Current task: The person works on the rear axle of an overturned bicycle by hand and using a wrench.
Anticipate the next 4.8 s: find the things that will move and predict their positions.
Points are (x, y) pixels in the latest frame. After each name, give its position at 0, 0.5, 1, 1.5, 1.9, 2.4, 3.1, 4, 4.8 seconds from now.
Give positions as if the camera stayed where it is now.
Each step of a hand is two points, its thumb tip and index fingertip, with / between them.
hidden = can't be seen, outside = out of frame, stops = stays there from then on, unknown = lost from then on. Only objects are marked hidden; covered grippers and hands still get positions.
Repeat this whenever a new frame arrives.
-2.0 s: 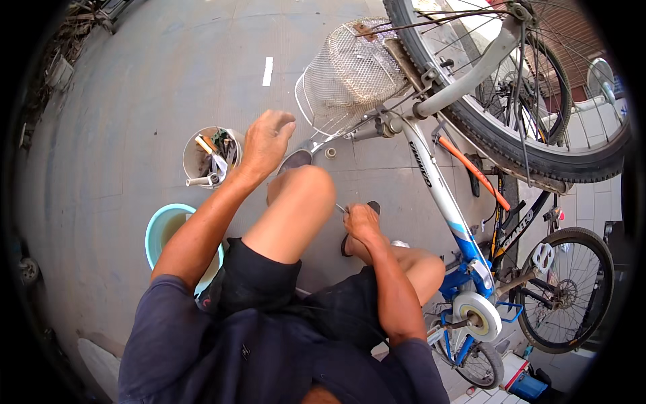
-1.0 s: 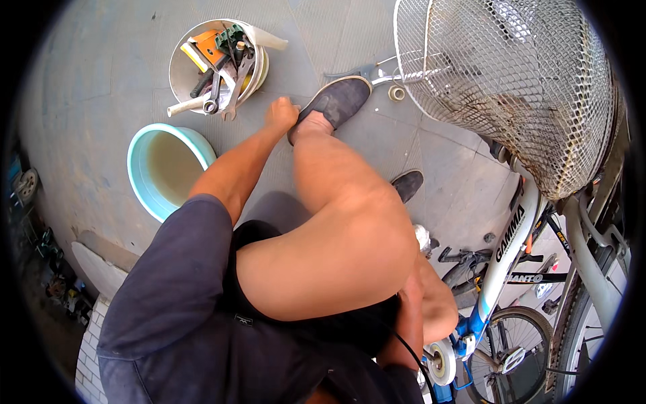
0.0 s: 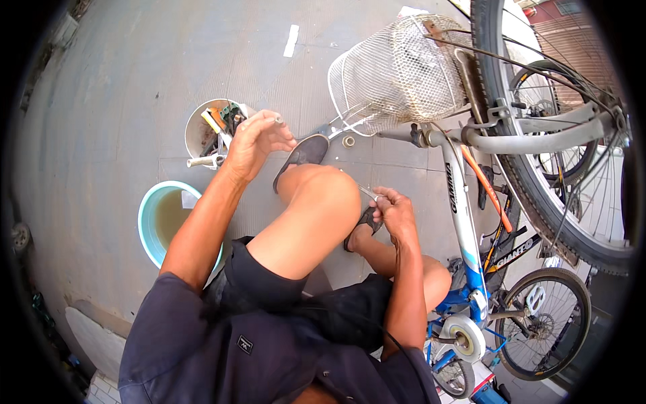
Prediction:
silver wrench: (370, 194) (454, 246) (429, 308) (365, 272) (358, 224) hidden hidden hidden hidden
small metal axle nut: (278, 121) (340, 173) (384, 253) (385, 225) (380, 220) (395, 226) hidden hidden (395, 231)
left hand: (268, 117)/(279, 122) (328, 167)/(341, 175) (378, 248)/(385, 249) (378, 220)/(383, 221) (374, 212)/(376, 214) (388, 217)/(390, 217) (388, 217)/(390, 220) (391, 221)/(392, 224) (388, 226)/(392, 227)
right hand: (375, 200)/(370, 192) (407, 271)/(396, 256) (410, 296)/(399, 289) (395, 238)/(386, 240) (363, 201)/(356, 206) (374, 204)/(372, 200) (601, 136)/(614, 151) (608, 105)/(586, 120) (611, 108)/(583, 107)

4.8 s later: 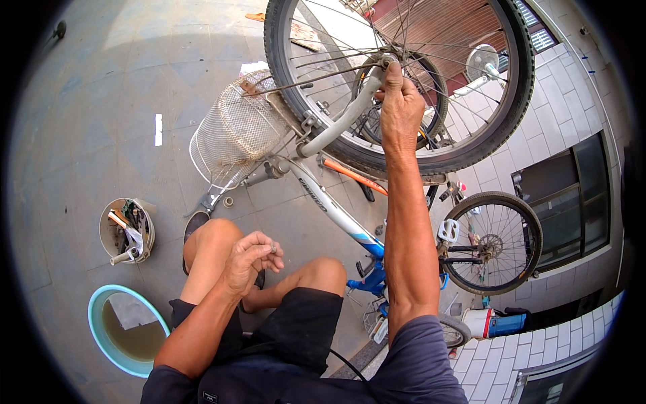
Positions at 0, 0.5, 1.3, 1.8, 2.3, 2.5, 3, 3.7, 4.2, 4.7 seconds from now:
small metal axle nut: (275, 247) (274, 246) (274, 246) (342, 105) (374, 54) (378, 57) stops
white and blue bicycle with wire basket: (335, 213) (335, 213) (334, 212) (324, 205) stops
left hand: (267, 246)/(271, 246) (267, 246)/(270, 245) (268, 245)/(271, 245) (344, 106)/(342, 105) (373, 61)/(369, 48) (373, 66)/(371, 54) (371, 66)/(375, 54) (371, 62)/(375, 52) (376, 63)/(379, 54) (378, 63)/(375, 55)
right hand: (390, 65)/(378, 81) (372, 66)/(375, 82) (360, 60)/(370, 82) (358, 59)/(363, 79) (359, 62)/(365, 81) (361, 63)/(365, 82) (359, 66)/(364, 77) (359, 68)/(365, 76) (356, 62)/(368, 80) (358, 60)/(363, 82)

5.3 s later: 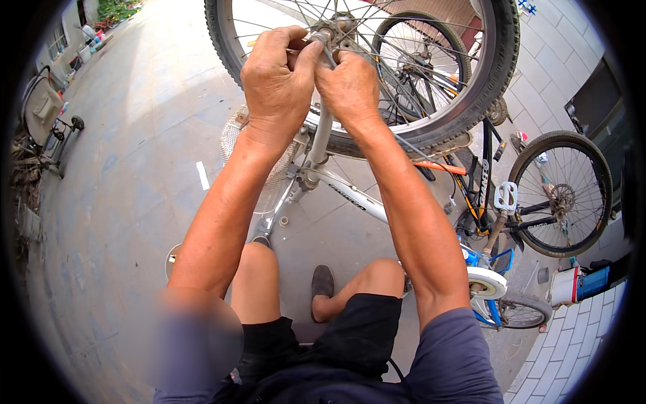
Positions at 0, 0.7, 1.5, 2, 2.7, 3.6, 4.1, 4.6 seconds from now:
left hand: (314, 44)/(306, 33) (317, 45)/(306, 41) (316, 43)/(309, 41) (320, 43)/(304, 48) (320, 40)/(300, 50) (319, 40)/(301, 49) (313, 48)/(308, 38) (312, 45)/(309, 29)

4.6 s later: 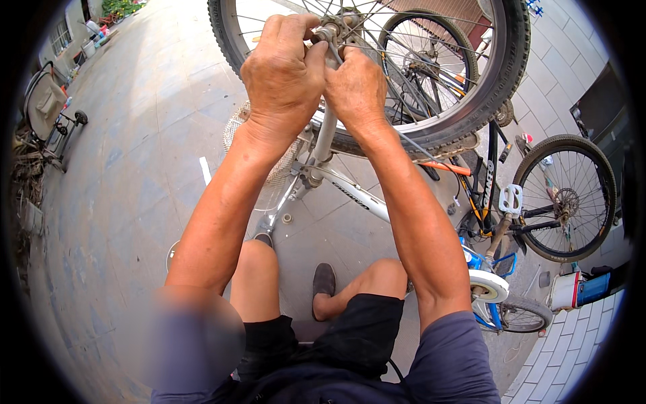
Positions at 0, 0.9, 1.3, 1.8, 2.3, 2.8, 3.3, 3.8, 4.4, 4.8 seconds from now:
left hand: (317, 40)/(314, 24) (326, 41)/(321, 21) (318, 47)/(309, 34) (319, 44)/(309, 40) (322, 48)/(309, 37) (327, 36)/(314, 33) (323, 45)/(311, 35) (321, 40)/(304, 40) (283, 53)/(267, 43) (311, 122)/(298, 109)
right hand: (309, 56)/(339, 61) (307, 54)/(335, 62) (307, 53)/(333, 65) (306, 51)/(335, 64) (308, 53)/(338, 63) (306, 55)/(338, 63) (308, 53)/(338, 61) (308, 53)/(338, 63) (299, 57)/(330, 71) (321, 75)/(356, 67)

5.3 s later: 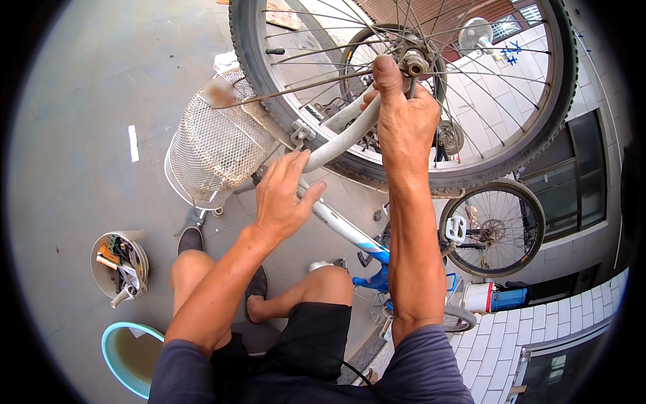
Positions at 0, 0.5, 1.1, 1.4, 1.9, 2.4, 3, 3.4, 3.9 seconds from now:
white and blue bicycle with wire basket: (341, 226) (342, 235) (342, 236) (340, 234) (335, 235) (330, 234) (330, 233) (330, 233) (334, 240)
right hand: (378, 54)/(373, 87) (401, 80)/(373, 87) (408, 92)/(416, 87) (400, 72)/(426, 81) (399, 58)/(429, 81) (406, 66)/(430, 74) (397, 68)/(434, 78) (402, 64)/(432, 82) (407, 71)/(434, 79)

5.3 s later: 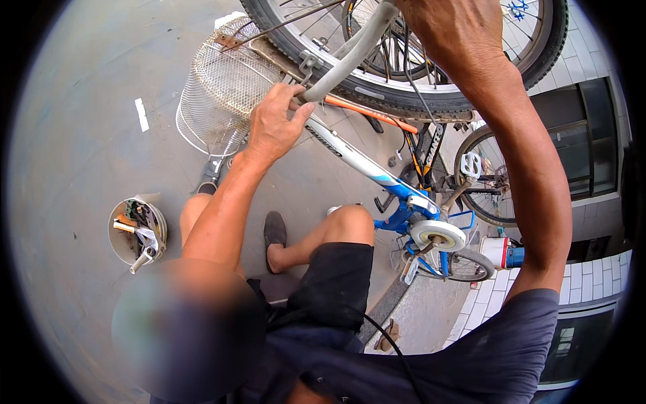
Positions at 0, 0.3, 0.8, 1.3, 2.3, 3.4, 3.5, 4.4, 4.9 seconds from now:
silver wrench: hidden hidden hidden hidden (217, 253) (217, 253) (217, 253) (237, 218) hidden
left hand: (309, 107)/(303, 92) (311, 106)/(305, 91) (319, 107)/(311, 93) (304, 100)/(296, 87) (197, 73)/(207, 78) (160, 103)/(171, 106) (161, 104)/(172, 107) (191, 105)/(201, 110) (204, 111)/(213, 116)
right hand: outside/(426, 1) outside outside/(440, 4) outside (263, 213)/(271, 212) (231, 222)/(233, 220) (236, 243)/(235, 240) (253, 225)/(254, 221) (256, 228)/(256, 226)

